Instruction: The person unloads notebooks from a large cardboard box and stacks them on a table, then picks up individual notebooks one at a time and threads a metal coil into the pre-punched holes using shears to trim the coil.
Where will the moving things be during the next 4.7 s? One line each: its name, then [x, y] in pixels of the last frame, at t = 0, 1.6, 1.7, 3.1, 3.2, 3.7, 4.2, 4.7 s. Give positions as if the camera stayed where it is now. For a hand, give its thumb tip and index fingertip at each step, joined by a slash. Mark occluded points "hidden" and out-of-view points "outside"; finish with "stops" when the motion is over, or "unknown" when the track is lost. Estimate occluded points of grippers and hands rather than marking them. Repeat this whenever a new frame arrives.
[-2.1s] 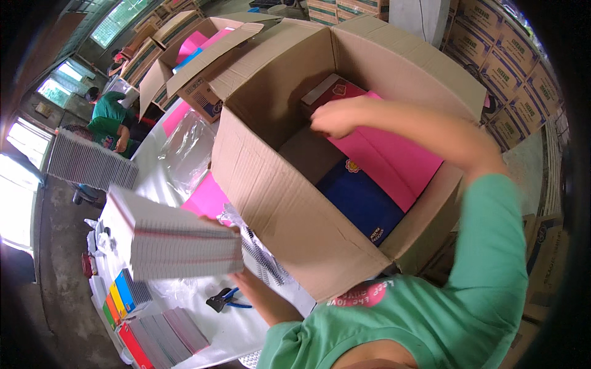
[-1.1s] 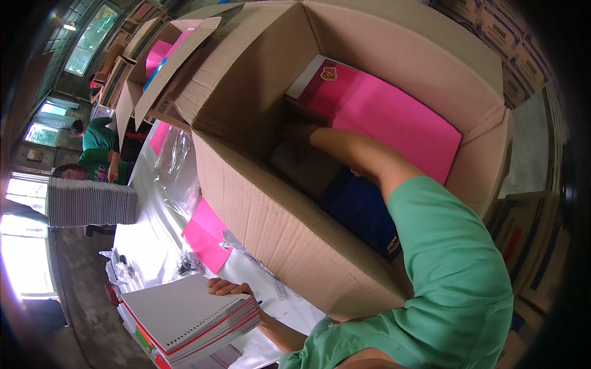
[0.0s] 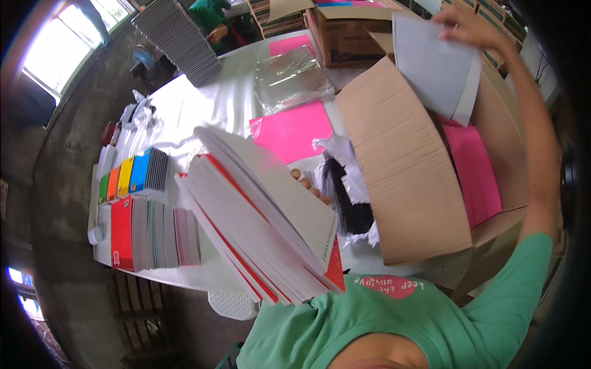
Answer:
bundle of red unbound notebooks: [259, 220] [178, 301] [177, 301] [224, 265] [231, 265] [228, 274] [239, 267] [245, 269]
loose notebook cover sheet: [436, 66] [183, 284] [183, 285] hidden hidden hidden hidden hidden
left hand: [265, 191]/[283, 176] [174, 292]/[181, 285] [174, 292]/[181, 284] [219, 284]/[203, 266] [226, 284]/[208, 265] [215, 300]/[188, 261] [231, 291]/[206, 259] [227, 273]/[230, 259]
right hand: [442, 42]/[433, 26] [212, 290]/[216, 282] [213, 293]/[218, 287] [256, 276]/[248, 240] [263, 277]/[256, 242] [267, 290]/[255, 236] [261, 279]/[258, 245] [269, 284]/[274, 253]

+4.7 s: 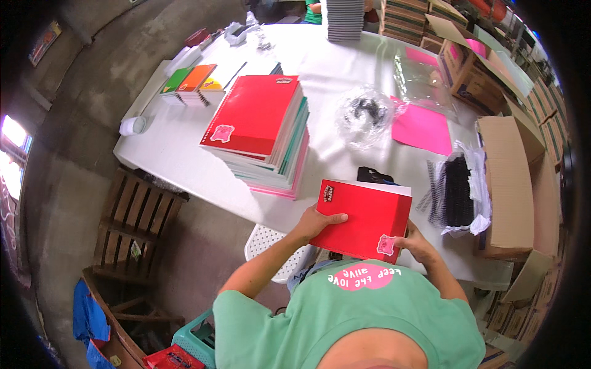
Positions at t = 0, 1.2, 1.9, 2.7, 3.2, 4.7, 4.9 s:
bundle of red unbound notebooks: [362, 220] [377, 199] [382, 228] [244, 84] [247, 101] [260, 107] [260, 107]
white perforated plastic stool: [272, 249] [272, 249] [272, 249] [272, 249] [272, 249] [264, 282] [263, 282]
single red notebook: [362, 220] hidden hidden [241, 68] [242, 90] [254, 95] [254, 95]
left hand: [347, 217]/[339, 205] [364, 221]/[356, 185] [364, 231]/[357, 195] [165, 130]/[172, 113] [202, 119]/[214, 120] [250, 293]/[229, 294] [267, 272]/[243, 260]
right hand: [390, 242]/[393, 215] [380, 227]/[394, 196] [392, 231]/[400, 204] [256, 66]/[263, 76] [272, 65]/[275, 94] [282, 248]/[282, 243] [282, 248]/[281, 243]

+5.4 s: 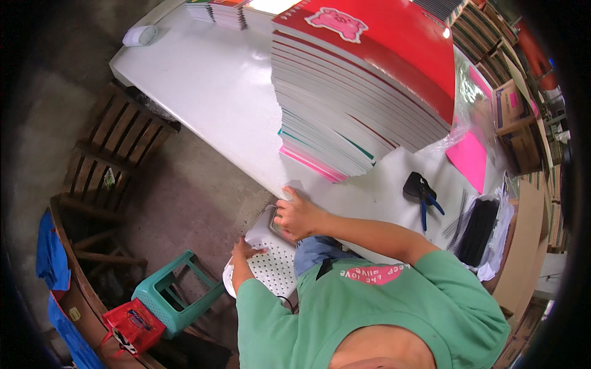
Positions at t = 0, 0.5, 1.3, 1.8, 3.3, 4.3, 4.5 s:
white perforated plastic stool: [266, 266] [247, 235] hidden hidden hidden hidden hidden
left hand: [265, 252]/[242, 234] [269, 242]/[244, 229] [266, 202]/[253, 183] [267, 204]/[255, 186] [219, 156]/[217, 156] [272, 163]/[272, 156] [267, 167]/[268, 157]
right hand: [286, 229]/[287, 223] [281, 219]/[272, 210] [297, 221]/[293, 208] [289, 221]/[287, 203] [273, 195]/[274, 191] [303, 245]/[302, 239] [316, 227]/[320, 218]

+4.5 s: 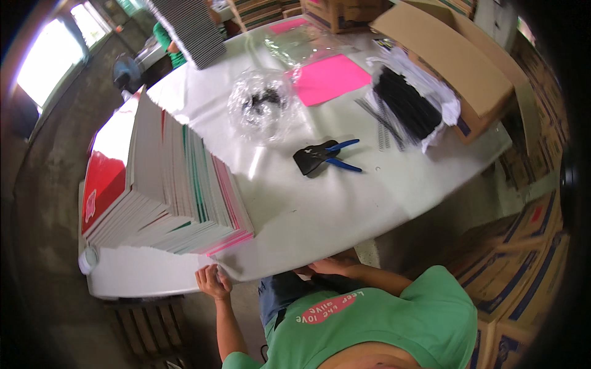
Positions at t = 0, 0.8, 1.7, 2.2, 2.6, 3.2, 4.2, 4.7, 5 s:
bundle of red unbound notebooks: [125, 171] [130, 165] [176, 101] [151, 154] stops
tall stack of pink, teal and red notebooks: [196, 203] [202, 208] [221, 169] [213, 179] stops
single red notebook: [109, 166] [109, 166] [109, 166] [109, 166] [137, 101] [143, 91] [190, 180] [246, 252] [243, 245]
black metal spiral coil: hidden hidden hidden hidden hidden [385, 102] [286, 220] [295, 226] [285, 231]
left hand: [220, 273]/[215, 266] [231, 250]/[221, 241] [242, 210]/[229, 200] [133, 189]/[104, 171] [115, 132]/[111, 120] [123, 128]/[120, 114] [177, 248]/[177, 203] [234, 262]/[222, 245] [239, 249]/[226, 240]
right hand: [306, 265]/[302, 256] [330, 240]/[332, 227] [386, 110]/[390, 100] [396, 96]/[400, 95] [400, 99]/[397, 92] [379, 95]/[386, 86] [252, 206]/[273, 169] [278, 239]/[273, 204] [288, 232]/[263, 213]

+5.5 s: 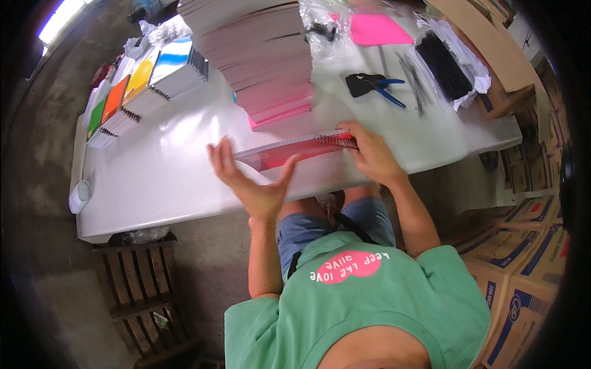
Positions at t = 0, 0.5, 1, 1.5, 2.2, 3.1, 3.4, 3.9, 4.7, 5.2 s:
single red notebook: [294, 151] [286, 146] [287, 149] [286, 153] [289, 152] [289, 153] [289, 151] [289, 148] [289, 150] [328, 149]
black metal spiral coil: [338, 141] [367, 120] [382, 122] [367, 140] [375, 151] [378, 155] [376, 149] [378, 148] [373, 153] [361, 142]
black rubber pad: [363, 84] [363, 84] [363, 84] [363, 84] [361, 84] [349, 83] [362, 112] [353, 133] [337, 144] [330, 129]
left hand: [288, 151]/[251, 136] [327, 138]/[326, 128] [330, 144]/[328, 129] [331, 145]/[330, 131] [334, 153]/[316, 145] [336, 153]/[315, 147] [339, 152]/[311, 148] [343, 155]/[312, 150] [340, 155]/[301, 121] [329, 148]/[288, 139]
right hand: [349, 146]/[338, 126] [374, 127]/[363, 108] [364, 125]/[356, 119] [363, 141]/[351, 133] [368, 100]/[355, 81] [352, 92]/[348, 90] [378, 110]/[358, 98] [362, 137]/[345, 133] [342, 133]/[325, 130] [340, 132]/[325, 127]

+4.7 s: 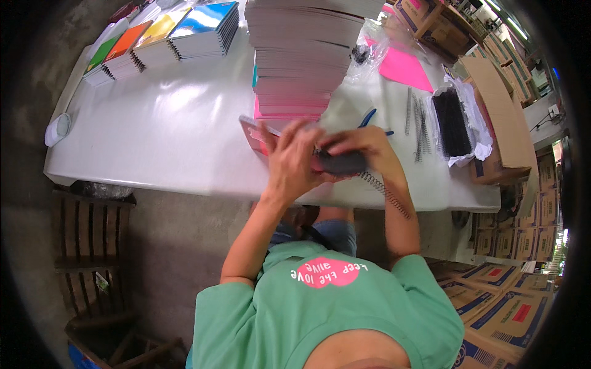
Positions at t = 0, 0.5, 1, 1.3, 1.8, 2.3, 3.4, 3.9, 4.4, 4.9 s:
single red notebook: [294, 152] [329, 164] [334, 167] [326, 168] [326, 173] [317, 160] [336, 135] [350, 135] [305, 137] [176, 159]
black metal spiral coil: [374, 183] [366, 169] [358, 169] [351, 171] [338, 164] [327, 147] [339, 124] [356, 125] [307, 118] [151, 151]
black rubber pad: [344, 163] [339, 147] [341, 130] [340, 146] [292, 134] [407, 155] [411, 162] stops
blue-handled cutting pliers: [371, 124] [371, 124] [371, 124] [371, 124] [371, 124] [371, 124] [375, 187] [352, 185] [328, 189] [353, 154]
left hand: [341, 174]/[320, 130] [333, 164]/[299, 142] [326, 168]/[289, 133] [321, 164]/[274, 123] [316, 167]/[273, 121] [275, 147]/[275, 143] [306, 151]/[298, 140] [314, 157]/[321, 142] [258, 152]/[239, 138] [160, 179]/[137, 183]
right hand: [353, 155]/[338, 147] [350, 154]/[337, 143] [341, 138]/[326, 129] [328, 141]/[311, 124] [313, 142]/[292, 129] [401, 171]/[404, 152] [361, 194]/[379, 167] [337, 194]/[349, 164] [321, 201]/[328, 171] [352, 159]/[363, 141]

